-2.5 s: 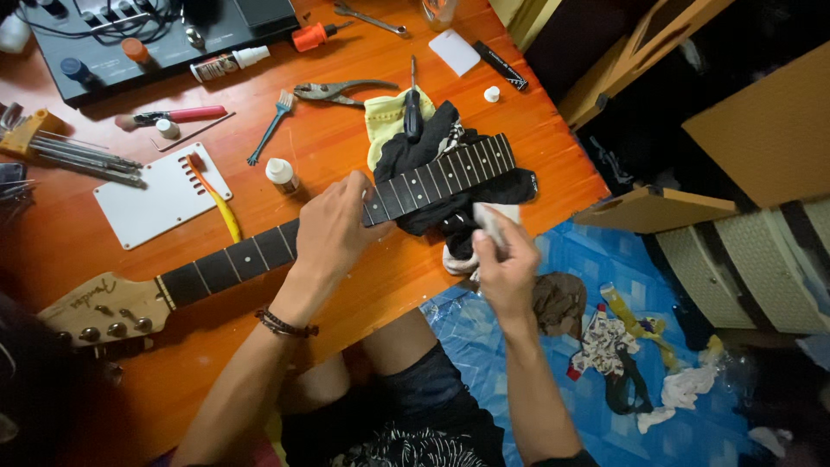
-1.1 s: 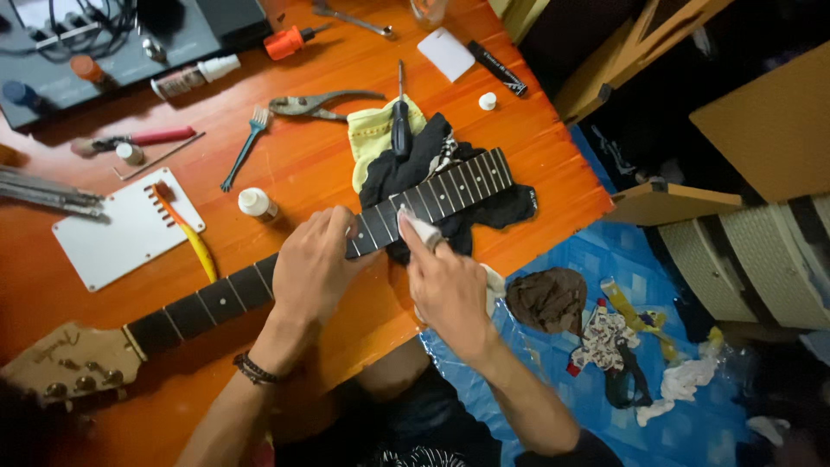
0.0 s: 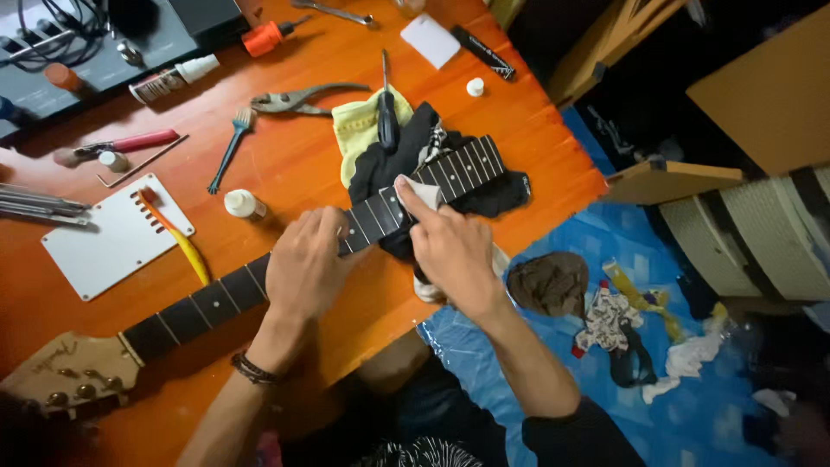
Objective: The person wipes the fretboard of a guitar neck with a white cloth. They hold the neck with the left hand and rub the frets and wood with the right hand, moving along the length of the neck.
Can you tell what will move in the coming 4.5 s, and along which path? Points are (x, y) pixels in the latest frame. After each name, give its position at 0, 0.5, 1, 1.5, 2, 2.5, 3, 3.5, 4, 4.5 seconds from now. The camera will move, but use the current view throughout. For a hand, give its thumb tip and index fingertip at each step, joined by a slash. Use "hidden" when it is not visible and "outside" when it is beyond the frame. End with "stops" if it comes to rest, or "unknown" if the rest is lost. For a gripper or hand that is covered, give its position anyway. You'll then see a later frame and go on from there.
white cloth: (425, 197) (423, 186) (440, 196) (508, 229) (517, 234) (493, 244) (458, 274) (507, 250) (484, 283) (483, 291)
right hand: (424, 228)/(395, 190) (452, 231)/(409, 207) (450, 215)/(413, 206) (404, 224)/(365, 217) (419, 212)/(406, 201) (361, 220)/(358, 208) (396, 208)/(389, 195) (431, 210)/(414, 211) (393, 250)/(399, 206) (402, 253)/(410, 207)

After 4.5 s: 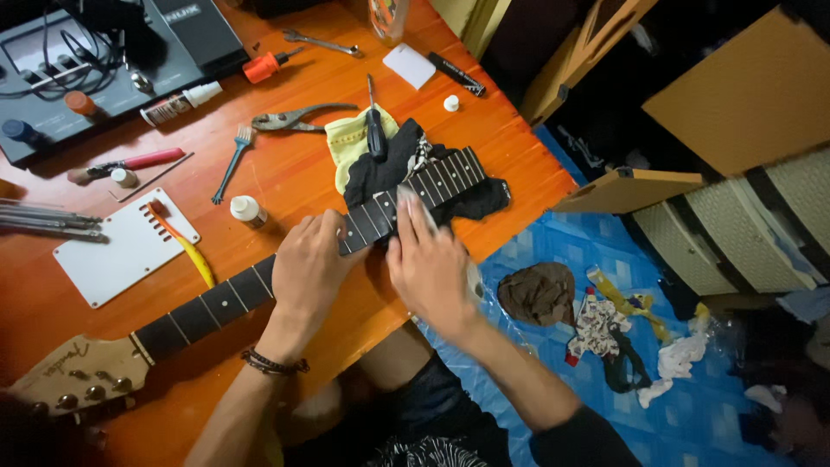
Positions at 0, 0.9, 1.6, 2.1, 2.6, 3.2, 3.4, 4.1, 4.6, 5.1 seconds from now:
white cloth: (469, 275) (432, 222) (422, 211) (482, 256) (485, 266) (436, 198) (485, 243) (446, 269) (452, 263) (457, 264)
right hand: (394, 245)/(399, 203) (383, 265)/(400, 213) (392, 261)/(410, 211) (377, 238)/(401, 180) (386, 243)/(411, 187) (411, 235)/(425, 196) (391, 212)/(410, 167) (428, 203)/(422, 179) (429, 189)/(422, 175) (438, 199)/(444, 197)

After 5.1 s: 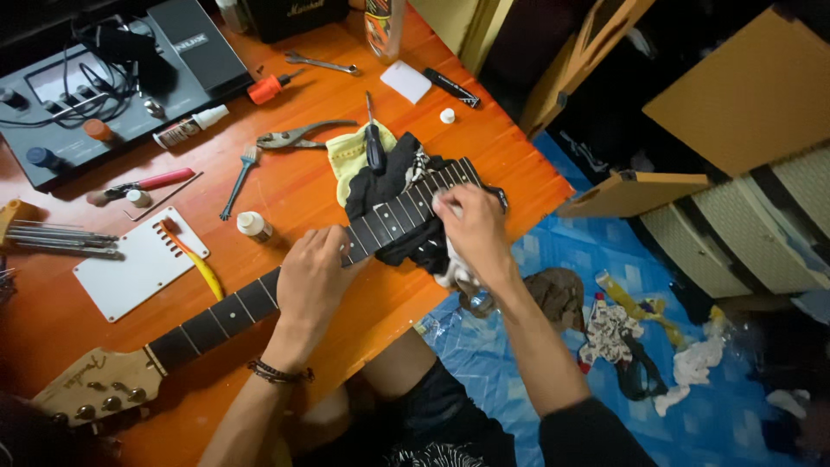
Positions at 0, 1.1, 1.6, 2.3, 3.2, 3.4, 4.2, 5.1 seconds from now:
right hand: (435, 208)/(441, 206) (420, 181)/(422, 179) (423, 185)/(428, 183) (429, 193)/(432, 191) (423, 189)/(423, 186) (432, 210)/(433, 207) (435, 210)/(436, 207) (441, 203)/(442, 201)

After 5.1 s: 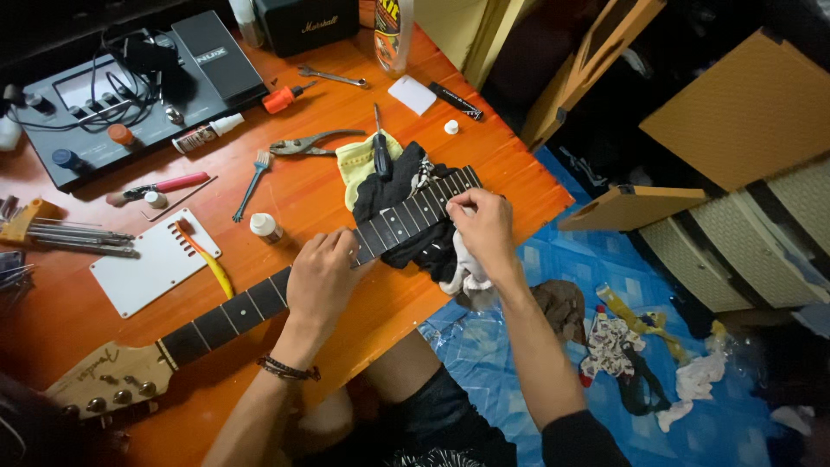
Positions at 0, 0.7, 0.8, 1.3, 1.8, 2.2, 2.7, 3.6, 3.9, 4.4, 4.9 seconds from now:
white cloth: (467, 270) (465, 258) (471, 266) (472, 259) (470, 256) (474, 259) (470, 246) (476, 249) (481, 247) (478, 243) (488, 245)
right hand: (449, 209)/(449, 207) (449, 189)/(448, 187) (457, 205)/(457, 201) (464, 194)/(467, 194) (454, 185)/(455, 185) (457, 190)/(459, 189) (455, 175)/(455, 172) (463, 181)/(464, 179) (468, 176)/(471, 173) (465, 170)/(467, 169) (475, 180)/(477, 178)

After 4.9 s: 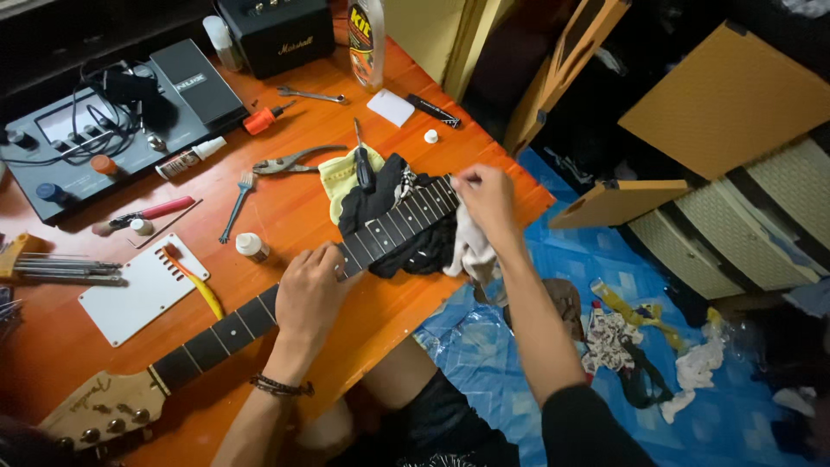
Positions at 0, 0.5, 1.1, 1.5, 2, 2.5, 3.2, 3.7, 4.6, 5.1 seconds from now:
white cloth: (472, 246) (475, 258) (474, 250) (475, 256) (474, 257) (456, 276) (447, 279) (460, 264) (455, 276) (445, 300)
right hand: (454, 184)/(457, 182) (461, 198)/(465, 196) (454, 185)/(457, 184) (464, 196)/(466, 193) (459, 201)/(459, 196) (423, 222)/(425, 219) (420, 213)/(419, 213) (437, 202)/(436, 198) (436, 218)/(425, 204) (445, 250)/(418, 217)

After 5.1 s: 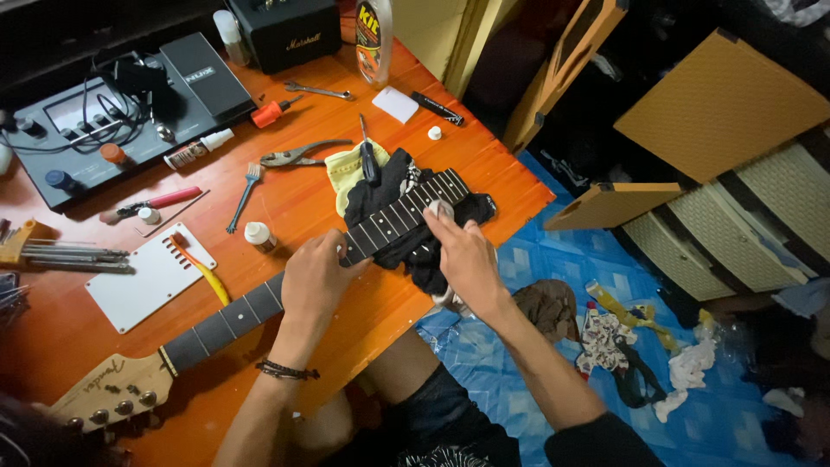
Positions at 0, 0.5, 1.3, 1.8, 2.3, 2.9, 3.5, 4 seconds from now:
white cloth: (449, 293) (453, 279) (468, 267) (474, 268) (476, 262) (477, 253) (472, 268) (471, 287)
right hand: (450, 244)/(423, 212) (446, 227)/(416, 198) (467, 217)/(442, 182) (485, 225)/(454, 193) (477, 211)/(447, 182) (471, 199)/(443, 167) (464, 209)/(451, 183) (473, 232)/(446, 200)

